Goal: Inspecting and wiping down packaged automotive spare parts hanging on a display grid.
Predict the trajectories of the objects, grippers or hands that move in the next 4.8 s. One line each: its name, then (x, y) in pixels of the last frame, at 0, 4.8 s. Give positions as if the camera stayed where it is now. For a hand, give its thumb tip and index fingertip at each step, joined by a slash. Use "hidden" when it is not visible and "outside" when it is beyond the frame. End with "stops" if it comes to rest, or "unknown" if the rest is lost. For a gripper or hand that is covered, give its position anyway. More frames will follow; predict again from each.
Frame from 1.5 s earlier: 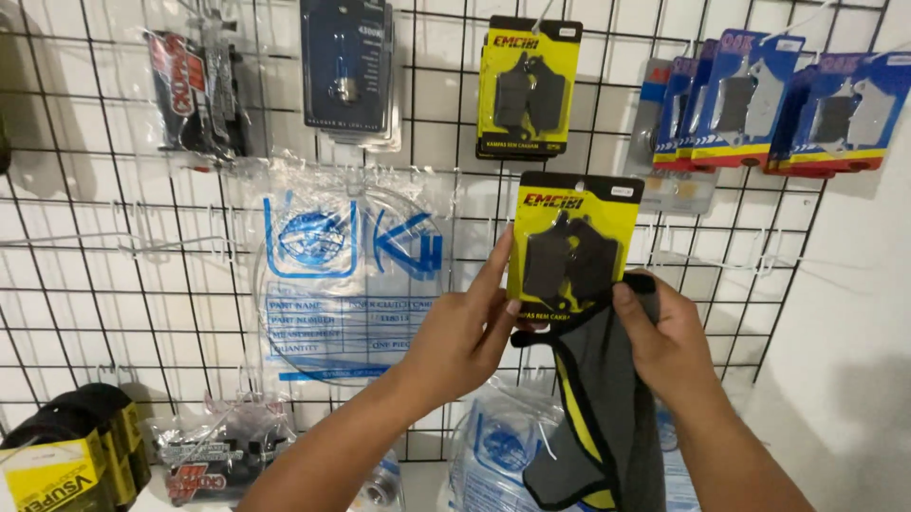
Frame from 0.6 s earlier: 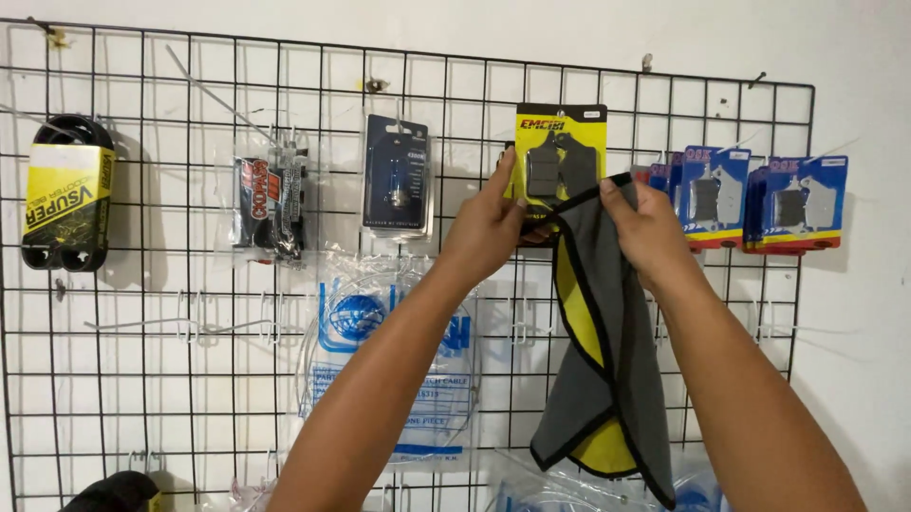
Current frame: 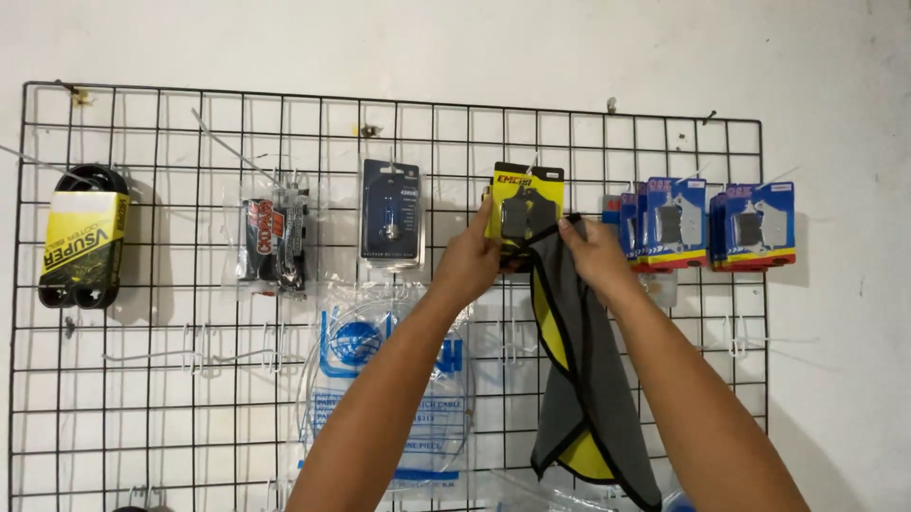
left hand: (490, 247)/(485, 198) outside

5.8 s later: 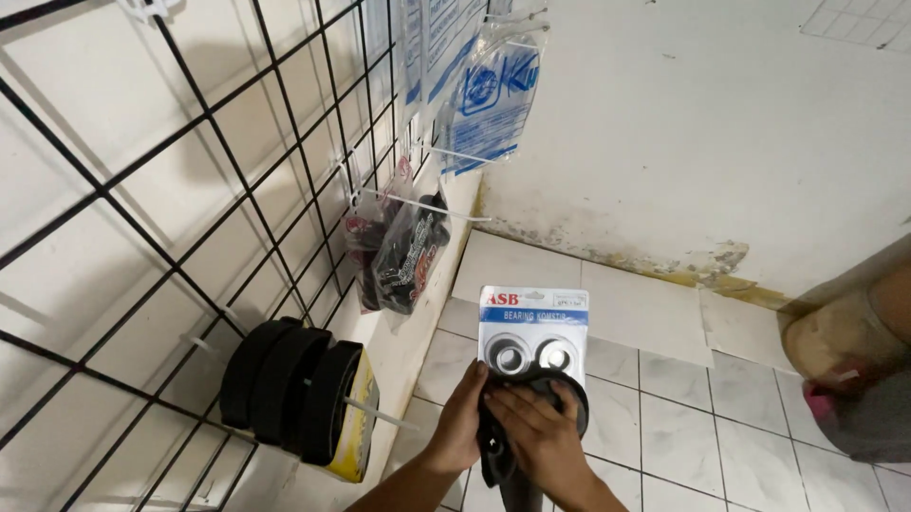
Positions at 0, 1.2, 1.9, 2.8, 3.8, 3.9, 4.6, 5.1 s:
gray and yellow cleaning cloth: (524, 427) (504, 406) (516, 418) (509, 409) (534, 405) (539, 404) (536, 404) (538, 419)
ASB bearing blister pack: (532, 358) (507, 341) (507, 341) (507, 331) (525, 327) (535, 333) (545, 336) (542, 344)
left hand: (483, 368)/(506, 356) (467, 354)/(494, 357) (461, 348)/(498, 342) (457, 344)/(495, 339) (476, 338)/(501, 335) (483, 342)/(508, 342) (487, 343)/(519, 347) (489, 351)/(519, 359)
right hand: (506, 428)/(489, 396) (479, 410)/(470, 379) (526, 416)/(499, 376) (517, 396)/(513, 361) (543, 413)/(520, 371) (521, 409)/(503, 377) (513, 406)/(495, 385) (521, 411)/(500, 391)

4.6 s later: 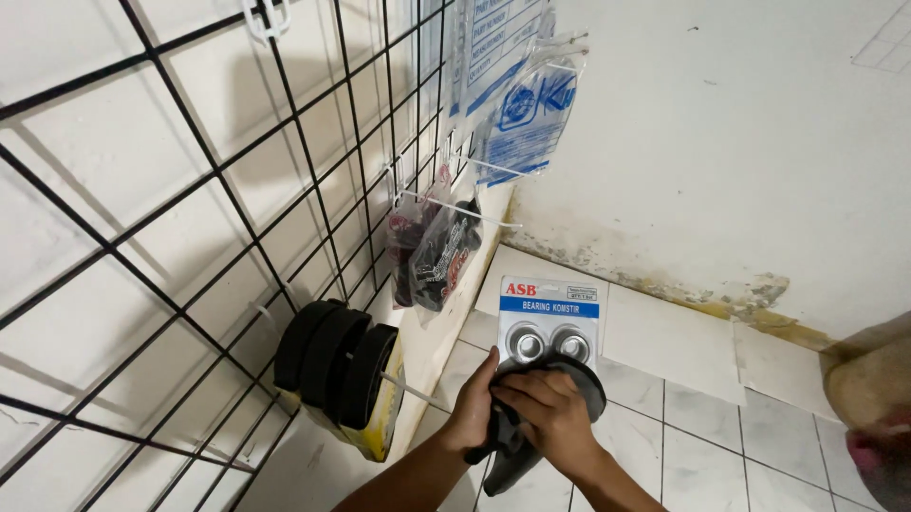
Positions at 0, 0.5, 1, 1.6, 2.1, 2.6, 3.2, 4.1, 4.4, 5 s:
gray and yellow cleaning cloth: (535, 412) (537, 428) (550, 420) (541, 425) (530, 430) (528, 432) (529, 439) (541, 432) (546, 438) (565, 429)
ASB bearing blister pack: (548, 348) (544, 356) (530, 350) (520, 343) (529, 346) (529, 352) (525, 344) (516, 343) (519, 350) (552, 352)
left hand: (491, 352)/(522, 359) (493, 360)/(521, 370) (481, 356)/(514, 361) (469, 350)/(505, 348) (478, 358)/(515, 355) (482, 360)/(516, 356) (472, 349)/(504, 345) (463, 348)/(494, 345) (468, 353)/(497, 350) (501, 357)/(533, 355)
right hand: (513, 413)/(496, 391) (520, 420)/(501, 398) (549, 424)/(535, 388) (543, 430)/(527, 381) (537, 419)/(534, 386) (536, 419)/(529, 388) (550, 422)/(540, 383) (567, 423)/(549, 396) (571, 426)/(549, 403) (580, 423)/(560, 401)

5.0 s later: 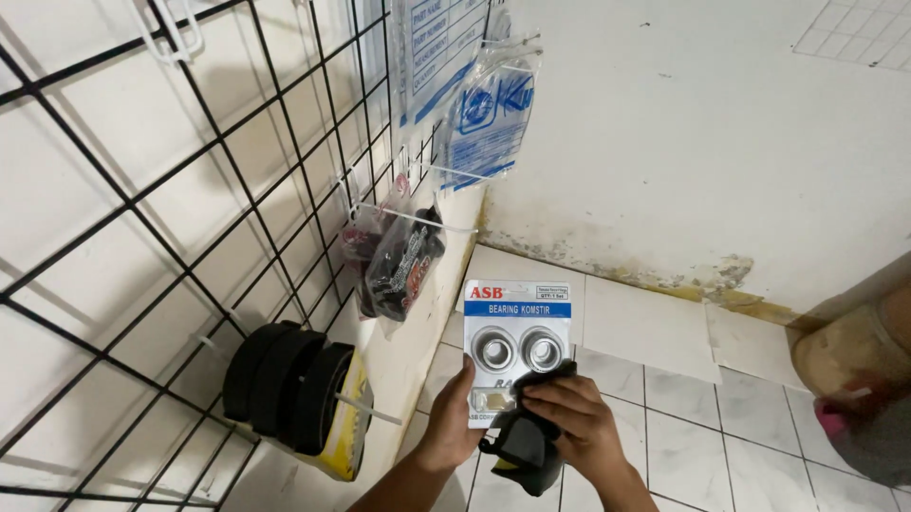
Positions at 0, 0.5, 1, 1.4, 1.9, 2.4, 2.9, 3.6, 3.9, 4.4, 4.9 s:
gray and yellow cleaning cloth: (531, 431) (551, 409) (557, 406) (536, 412) (526, 407) (517, 397) (523, 406) (523, 399) (532, 389) (531, 382) (522, 381)
ASB bearing blister pack: (517, 354) (530, 336) (524, 333) (504, 330) (495, 328) (505, 330) (506, 338) (517, 339) (521, 341) (517, 335) (506, 329)
left hand: (466, 364)/(499, 359) (479, 347)/(510, 339) (474, 345)/(505, 340) (450, 340)/(484, 338) (449, 344)/(481, 331) (458, 349)/(483, 334) (446, 348)/(484, 343) (447, 346)/(485, 337) (457, 353)/(504, 345) (463, 356)/(509, 351) (441, 346)/(490, 338)
right hand: (546, 424)/(524, 404) (574, 408)/(541, 384) (579, 400)/(551, 381) (558, 394)/(545, 378) (548, 404)/(537, 364) (512, 408)/(502, 363) (534, 406)/(516, 372) (526, 410)/(500, 371) (496, 407)/(478, 380) (497, 401)/(485, 376) (492, 407)/(476, 374)

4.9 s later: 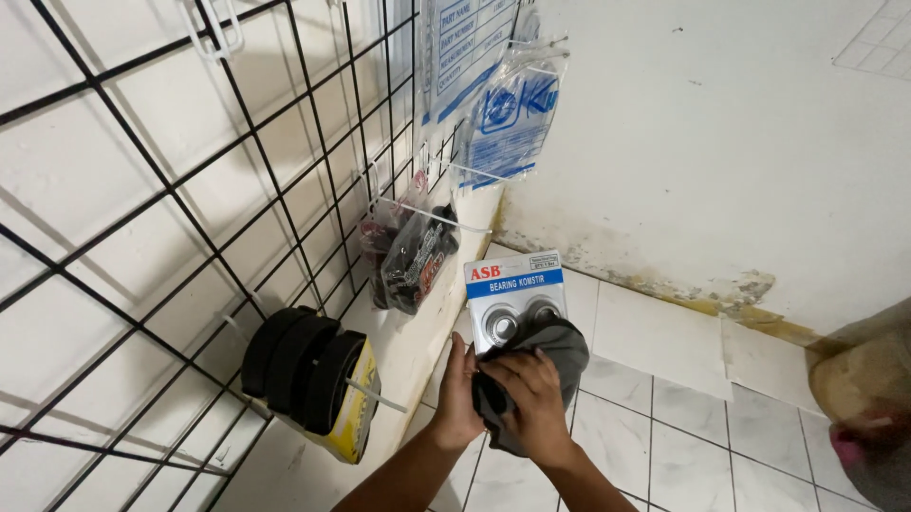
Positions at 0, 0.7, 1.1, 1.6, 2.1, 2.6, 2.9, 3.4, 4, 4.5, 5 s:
gray and yellow cleaning cloth: (531, 377) (543, 391) (547, 388) (541, 407) (544, 384) (536, 412) (532, 411) (549, 420) (541, 404) stops
ASB bearing blister pack: (518, 326) (523, 334) (541, 346) (518, 340) (534, 348) (511, 347) (515, 342) (537, 345) (537, 325) (534, 326) (514, 320)
left hand: (454, 339)/(502, 334) (474, 342)/(505, 334) (481, 347)/(523, 350) (491, 362)/(505, 339) (474, 352)/(518, 352) (492, 377)/(501, 352) (515, 389)/(509, 351) (536, 411)/(530, 368) (505, 380)/(512, 367) (498, 377)/(516, 377) (490, 375)/(490, 349)
right hand: (500, 400)/(487, 367) (551, 396)/(534, 370) (510, 410)/(494, 378) (557, 401)/(540, 374) (517, 411)/(493, 379) (542, 409)/(525, 379) (555, 413)/(551, 370) (548, 401)/(569, 377) (534, 395)/(550, 366) (541, 401)/(552, 371) (559, 392)/(570, 365)

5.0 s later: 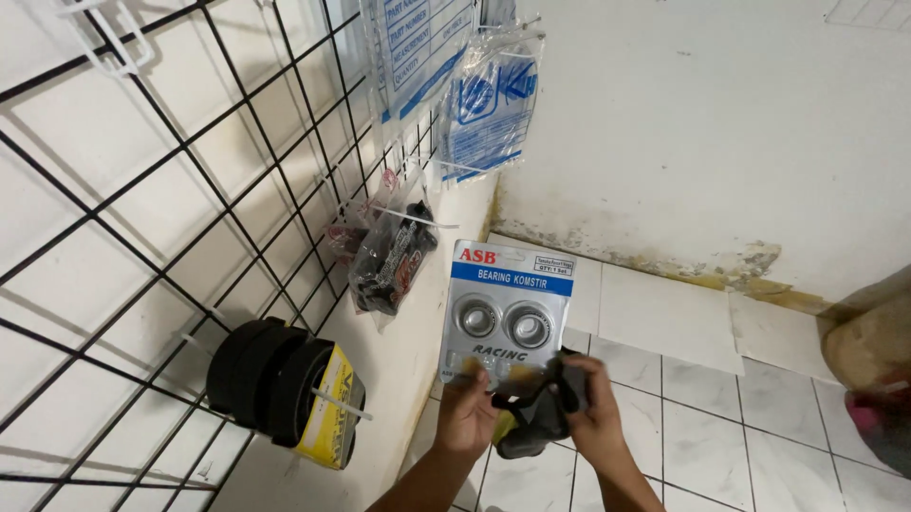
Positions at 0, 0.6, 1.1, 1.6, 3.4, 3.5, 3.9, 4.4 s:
gray and yellow cleaning cloth: (538, 407) (518, 435) (549, 393) (553, 402) (564, 378) (529, 379) (525, 382) (525, 386)
ASB bearing blister pack: (505, 321) (523, 340) (522, 327) (529, 338) (529, 320) (526, 319) (513, 332) (511, 330)
left hand: (482, 380)/(482, 352) (497, 386)/(481, 348) (501, 380)/(480, 334) (502, 383)/(487, 345) (504, 382)/(508, 348) (495, 380)/(497, 352) (510, 401)/(517, 384) (501, 397)/(507, 390)
right hand: (556, 392)/(566, 363) (540, 388)/(540, 372) (559, 375)/(553, 364) (600, 354)/(596, 342) (569, 398)/(570, 357) (521, 402)/(516, 364) (526, 387)/(533, 353) (522, 387)/(529, 366)

